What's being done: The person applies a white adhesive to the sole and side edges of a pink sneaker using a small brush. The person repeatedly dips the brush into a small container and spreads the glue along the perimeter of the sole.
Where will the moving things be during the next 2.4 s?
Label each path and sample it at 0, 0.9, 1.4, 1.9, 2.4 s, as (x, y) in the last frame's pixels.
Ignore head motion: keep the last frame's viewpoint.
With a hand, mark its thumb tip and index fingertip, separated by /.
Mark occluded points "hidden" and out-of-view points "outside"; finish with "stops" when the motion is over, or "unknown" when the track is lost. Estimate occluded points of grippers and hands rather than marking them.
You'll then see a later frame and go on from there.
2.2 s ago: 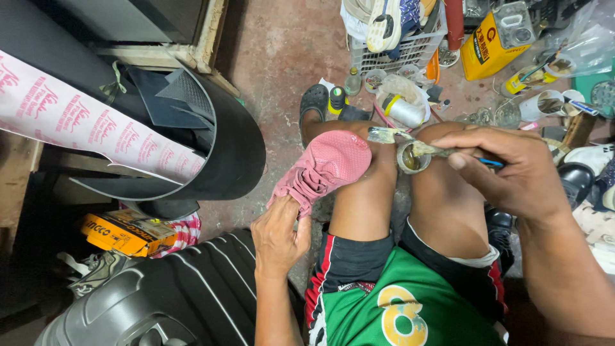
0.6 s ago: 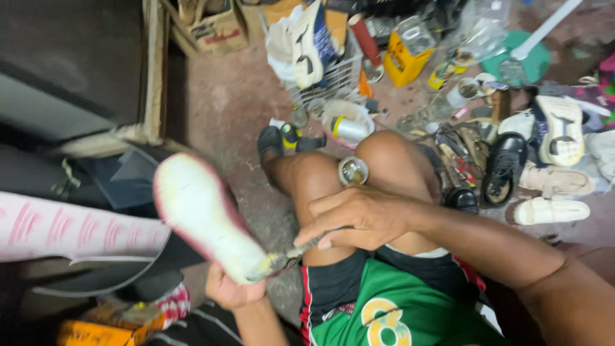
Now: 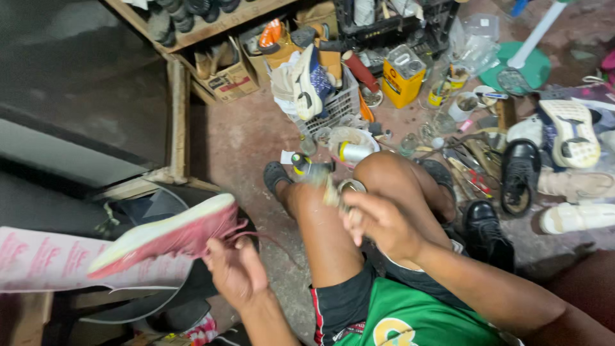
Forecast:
pink sneaker with white sole: (168, 237) (222, 212) (237, 194) hidden hidden
small glue brush with blue handle: (332, 195) (241, 274) (259, 268) (256, 248) (364, 226)
left hand: (212, 244)/(203, 230) (230, 235)/(247, 253) (249, 225)/(262, 211) (237, 237)/(265, 209) (362, 208)/(342, 175)
right hand: (348, 219)/(332, 207) (289, 274)/(274, 262) (281, 215)/(277, 208) (330, 29)/(328, 46) outside/(523, 25)

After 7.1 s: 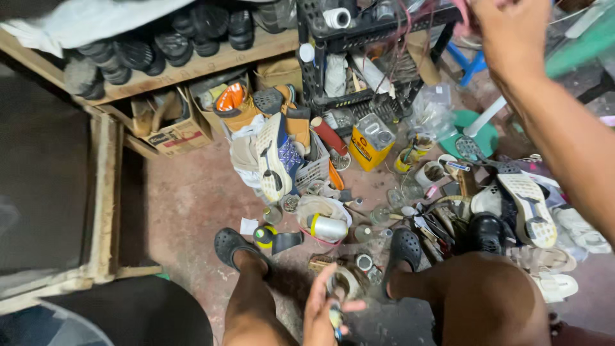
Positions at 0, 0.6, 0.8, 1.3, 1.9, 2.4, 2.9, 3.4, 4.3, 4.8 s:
pink sneaker with white sole: (463, 14) outside outside outside outside outside outside (234, 343) outside outside
small glue brush with blue handle: (335, 320) (300, 336) (323, 334) (370, 345) outside outside outside (429, 285) (383, 298) (361, 304)
small round plastic glue cup: (341, 284) (316, 298) (338, 306) (360, 323) (363, 323) stops
left hand: (336, 295)/(331, 265) (305, 311)/(304, 272) (323, 313)/(327, 278) (353, 328)/(344, 289) outside outside outside outside outside outside
right hand: outside outside outside outside outside/(280, 335) outside outside (439, 319)/(432, 285) (388, 325)/(393, 316) (357, 304)/(367, 295)

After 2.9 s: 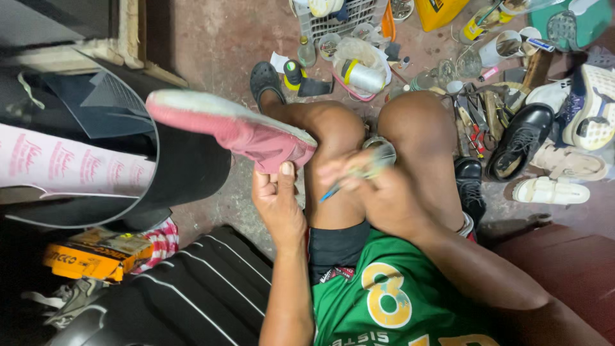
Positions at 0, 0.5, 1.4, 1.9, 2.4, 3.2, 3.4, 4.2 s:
pink sneaker with white sole: (235, 130) (258, 136) (277, 138) (293, 146) (306, 146) (337, 177) (345, 186) (347, 187)
small glue brush with blue handle: (354, 175) (459, 129) (407, 139) (382, 143) (480, 163) (456, 147) (453, 148) (437, 140)
left hand: (287, 165)/(280, 151) (254, 173)/(252, 151) (272, 187)/(267, 160) (268, 192)/(278, 163) (277, 187)/(288, 161) (299, 211)/(311, 197) (302, 216)/(312, 204) (305, 217)/(315, 205)
right hand: (343, 181)/(341, 177) (456, 159)/(460, 134) (398, 173)/(404, 170) (380, 139)/(389, 140) (497, 154)/(471, 147) (461, 154)/(470, 130) (466, 155)/(470, 132) (448, 153)/(444, 128)

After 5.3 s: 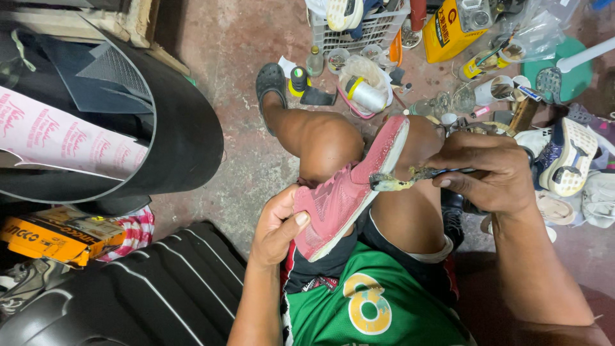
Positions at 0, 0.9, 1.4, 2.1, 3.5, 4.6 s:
pink sneaker with white sole: (348, 192) (343, 182) (334, 180) (321, 165) (318, 174) (322, 182)
small glue brush with blue handle: (423, 176) (422, 151) (400, 169) (377, 186) (388, 171) (385, 173)
left hand: (305, 217)/(316, 205) (301, 206)/(316, 190) (296, 202)/(311, 188) (283, 194)/(296, 178) (284, 203)/(297, 188) (278, 205)/(293, 186)
right hand: (436, 184)/(435, 164) (430, 161)/(430, 142) (419, 173)/(409, 157) (393, 192)/(385, 176) (410, 176)/(397, 160) (396, 184)/(390, 164)

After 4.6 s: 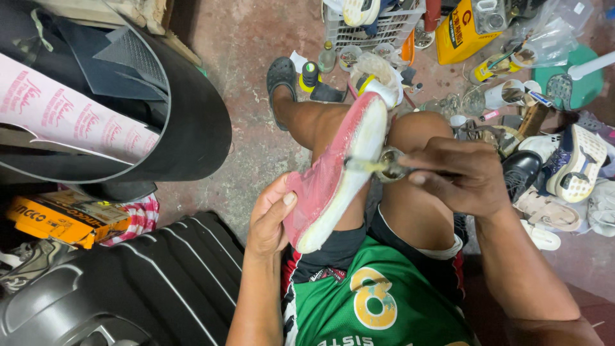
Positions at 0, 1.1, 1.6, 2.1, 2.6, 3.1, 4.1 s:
pink sneaker with white sole: (336, 175) (318, 135) (323, 127) (322, 131) (323, 137) (323, 137) (279, 131)
small glue brush with blue handle: (402, 168) (460, 172) (378, 200) (374, 176) (389, 164) (367, 175) (449, 169)
left hand: (291, 196)/(306, 178) (292, 178)/(298, 145) (295, 176)/(300, 144) (291, 179)/(301, 146) (291, 181)/(301, 148) (290, 181)/(301, 149) (264, 181)/(265, 149)
right hand: (412, 180)/(407, 160) (478, 170)/(466, 162) (397, 207)/(392, 190) (386, 185)/(384, 171) (391, 175)/(403, 156) (382, 187)/(380, 164) (462, 180)/(462, 163)

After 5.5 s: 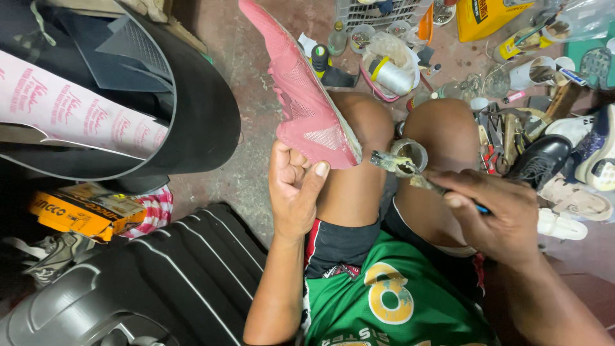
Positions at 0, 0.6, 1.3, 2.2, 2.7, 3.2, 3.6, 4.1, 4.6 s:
pink sneaker with white sole: (303, 96) (305, 96) (318, 108) (319, 117) (312, 120) (317, 122) (318, 121) (293, 108) (295, 103)
small glue brush with blue handle: (425, 182) (404, 174) (400, 158) (402, 174) (404, 169) (409, 176) (409, 184) (471, 169) (427, 161)
left hand: (323, 166)/(305, 129) (335, 174)/(311, 140) (338, 189)/(319, 151) (327, 186)/(315, 150) (316, 189)/(306, 152) (316, 186)/(308, 154) (296, 183)/(297, 134) (309, 184)/(287, 138) (301, 153)/(293, 136)
right hand: (447, 191)/(438, 175) (426, 194)/(421, 173) (422, 180)/(420, 160) (421, 183)/(414, 169) (428, 175)/(419, 157) (429, 182)/(421, 166) (426, 188)/(411, 170) (496, 179)/(485, 155) (445, 160)/(449, 164)

